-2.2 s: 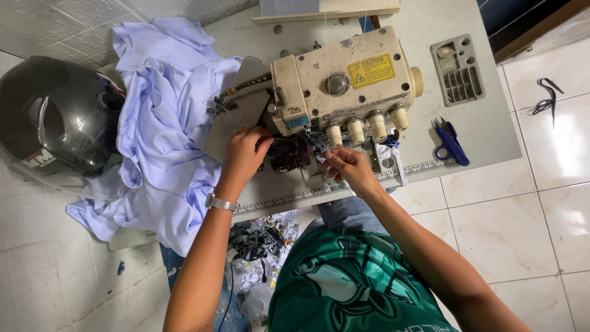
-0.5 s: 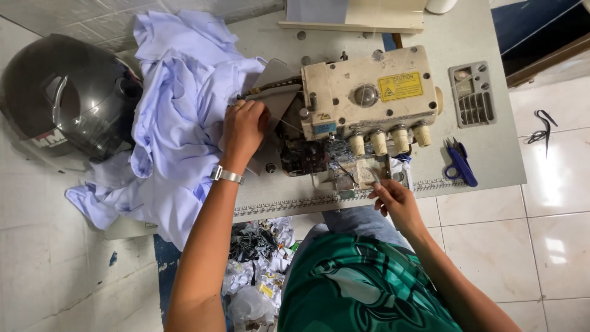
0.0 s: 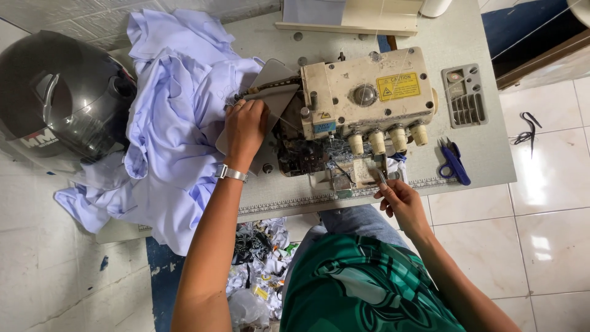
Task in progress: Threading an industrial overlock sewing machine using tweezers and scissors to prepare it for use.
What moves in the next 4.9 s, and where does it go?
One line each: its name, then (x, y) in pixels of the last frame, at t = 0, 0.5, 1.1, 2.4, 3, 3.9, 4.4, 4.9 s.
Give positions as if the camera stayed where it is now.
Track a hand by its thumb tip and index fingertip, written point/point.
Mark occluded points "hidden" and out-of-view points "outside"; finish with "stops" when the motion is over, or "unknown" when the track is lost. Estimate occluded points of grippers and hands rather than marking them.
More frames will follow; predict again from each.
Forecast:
white sewing thread: (288, 123) (286, 122) (280, 116) hidden hidden hidden (302, 138) (294, 134)
left hand: (267, 108)/(262, 113) (260, 105)/(256, 108) (253, 95)/(248, 102) (308, 135)/(300, 137) (291, 127)/(286, 133) (305, 142)/(299, 138) (296, 129)/(285, 133) (283, 122)/(273, 126)

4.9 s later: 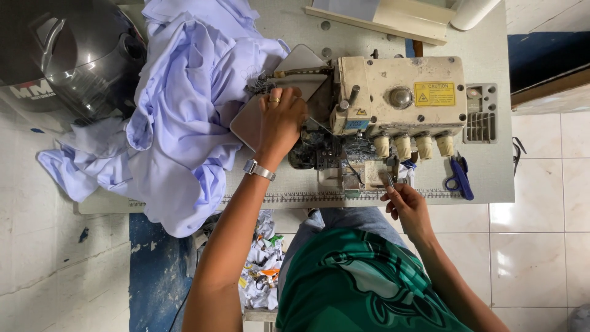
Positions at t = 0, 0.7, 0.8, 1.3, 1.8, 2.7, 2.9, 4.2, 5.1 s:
metal tweezers: (390, 182) (402, 187) (418, 181) (489, 154) (486, 159) stops
blue thread snips: (459, 177) (459, 177) (459, 177) (459, 177) (462, 172) (459, 170) (458, 169) (345, 195) (335, 199)
white sewing thread: (318, 125) (308, 125) (312, 126) (308, 125) (304, 124) hidden hidden (315, 139) (313, 140)
left hand: (308, 112)/(299, 114) (284, 114)/(280, 112) (292, 120)/(290, 115) (318, 127)/(317, 125) (269, 118)/(276, 113) (308, 137)/(308, 121) (306, 131)/(306, 124) (293, 140)/(288, 141) (290, 140)/(286, 140)
right hand: (389, 188)/(385, 191) (402, 190)/(397, 191) (436, 182)/(436, 183) (486, 152)/(487, 142) (461, 176)/(471, 167) (456, 172)/(471, 165) (454, 173)/(468, 165) (343, 207)/(342, 194) (328, 185)/(319, 183)

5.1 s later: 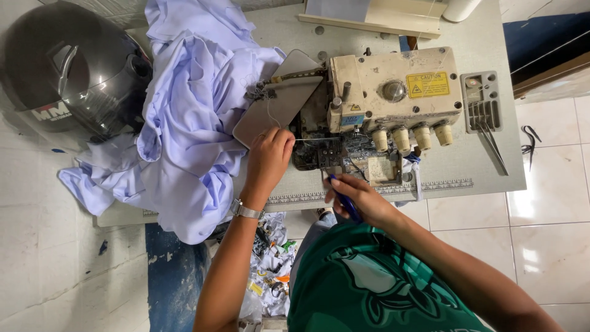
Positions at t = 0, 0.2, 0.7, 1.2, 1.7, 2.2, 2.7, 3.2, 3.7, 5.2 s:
blue thread snips: (342, 196) (324, 181) (306, 172) (309, 171) (316, 193) (326, 197) (324, 198) (320, 194) (282, 168) (453, 161)
white sewing thread: (315, 139) (316, 140) (316, 141) (318, 140) (311, 137) (307, 122) (299, 118) (291, 121) (285, 126) hidden
left hand: (294, 141)/(290, 141) (293, 142)/(290, 143) (292, 145)/(289, 147) (295, 143)/(291, 146) (284, 136)/(282, 138) (274, 106)/(274, 113) (261, 103)/(260, 107) (245, 106)/(242, 110) (241, 115)/(237, 118) unknown
right hand: (333, 181)/(325, 181) (316, 162)/(306, 168) (300, 154)/(292, 157) (304, 151)/(296, 155) (306, 173)/(299, 179) (314, 180)/(309, 184) (314, 182)/(308, 186) (310, 179)/(304, 184) (277, 149)/(267, 155) (448, 164)/(461, 154)

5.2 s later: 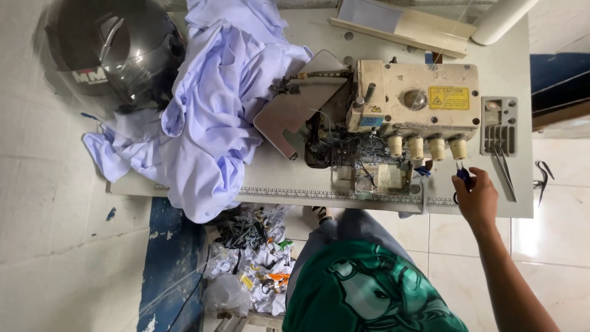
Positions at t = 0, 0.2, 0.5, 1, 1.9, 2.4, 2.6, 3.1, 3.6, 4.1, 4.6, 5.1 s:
metal tweezers: (504, 172) (504, 172) (504, 172) (532, 170) (346, 161) (343, 147) (340, 149) (336, 150) (341, 156) (494, 143) hidden hidden
white sewing thread: hidden hidden hidden hidden (336, 99) (338, 99) (338, 95) (333, 82) (333, 82) hidden hidden hidden
right hand: (457, 178)/(471, 170) (457, 177)/(470, 170) (477, 172)/(494, 164) (524, 191)/(525, 189) (345, 182)/(351, 179) (342, 168)/(345, 166) (341, 170)/(345, 168) (335, 168)/(338, 172) (339, 173)/(345, 173) (477, 151)/(472, 157) (481, 161)/(482, 154) (516, 138)/(515, 134)

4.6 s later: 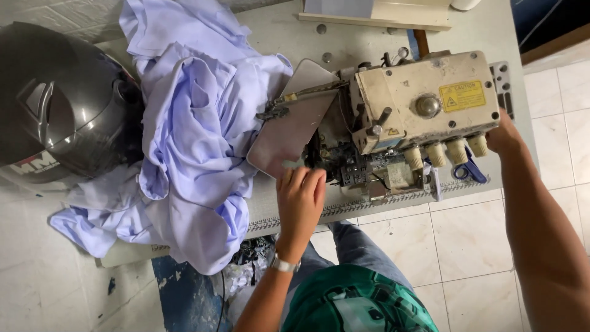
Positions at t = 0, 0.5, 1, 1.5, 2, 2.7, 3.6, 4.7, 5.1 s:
metal tweezers: hidden hidden hidden hidden (504, 137) (401, 197) (395, 212) (396, 214) (390, 208)
left hand: (324, 175)/(324, 176) (309, 207)/(312, 207) (305, 211)/(309, 209) (311, 207)/(314, 205) (311, 206)/(314, 203) (343, 149)/(341, 148) (353, 156)/(351, 157) (354, 154)/(355, 157) (345, 134)/(346, 135)
right hand: (487, 131)/(486, 123) (517, 99)/(515, 94) (499, 114)/(496, 113) (544, 40)/(538, 45) (499, 144)/(488, 151) (402, 207)/(397, 205) (395, 223)/(393, 218) (396, 225)/(394, 220) (391, 221)/(391, 215)

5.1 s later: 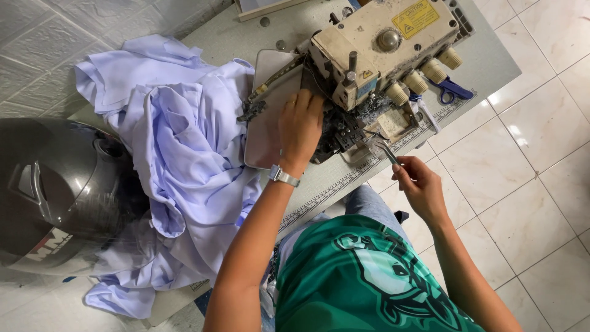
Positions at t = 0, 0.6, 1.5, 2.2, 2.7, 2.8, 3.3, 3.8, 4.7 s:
metal tweezers: (390, 156) (358, 143) (352, 139) (349, 177) (391, 169) (412, 162) (429, 152) (498, 48) (438, 8)
left hand: (319, 105)/(320, 106) (322, 98)/(320, 96) (322, 97)/(321, 99) (312, 106)/(318, 102) (340, 153)/(343, 153) (329, 151)/(333, 151) (418, 150)/(412, 141) (363, 165)/(366, 163) (365, 181)/(362, 175)
right hand: (396, 167)/(394, 162) (356, 154)/(358, 151) (358, 149)/(354, 143) (361, 184)/(353, 181) (402, 181)/(394, 174) (421, 177)/(410, 171) (441, 163)/(432, 159) (480, 59)/(480, 72) (440, 13)/(435, 30)

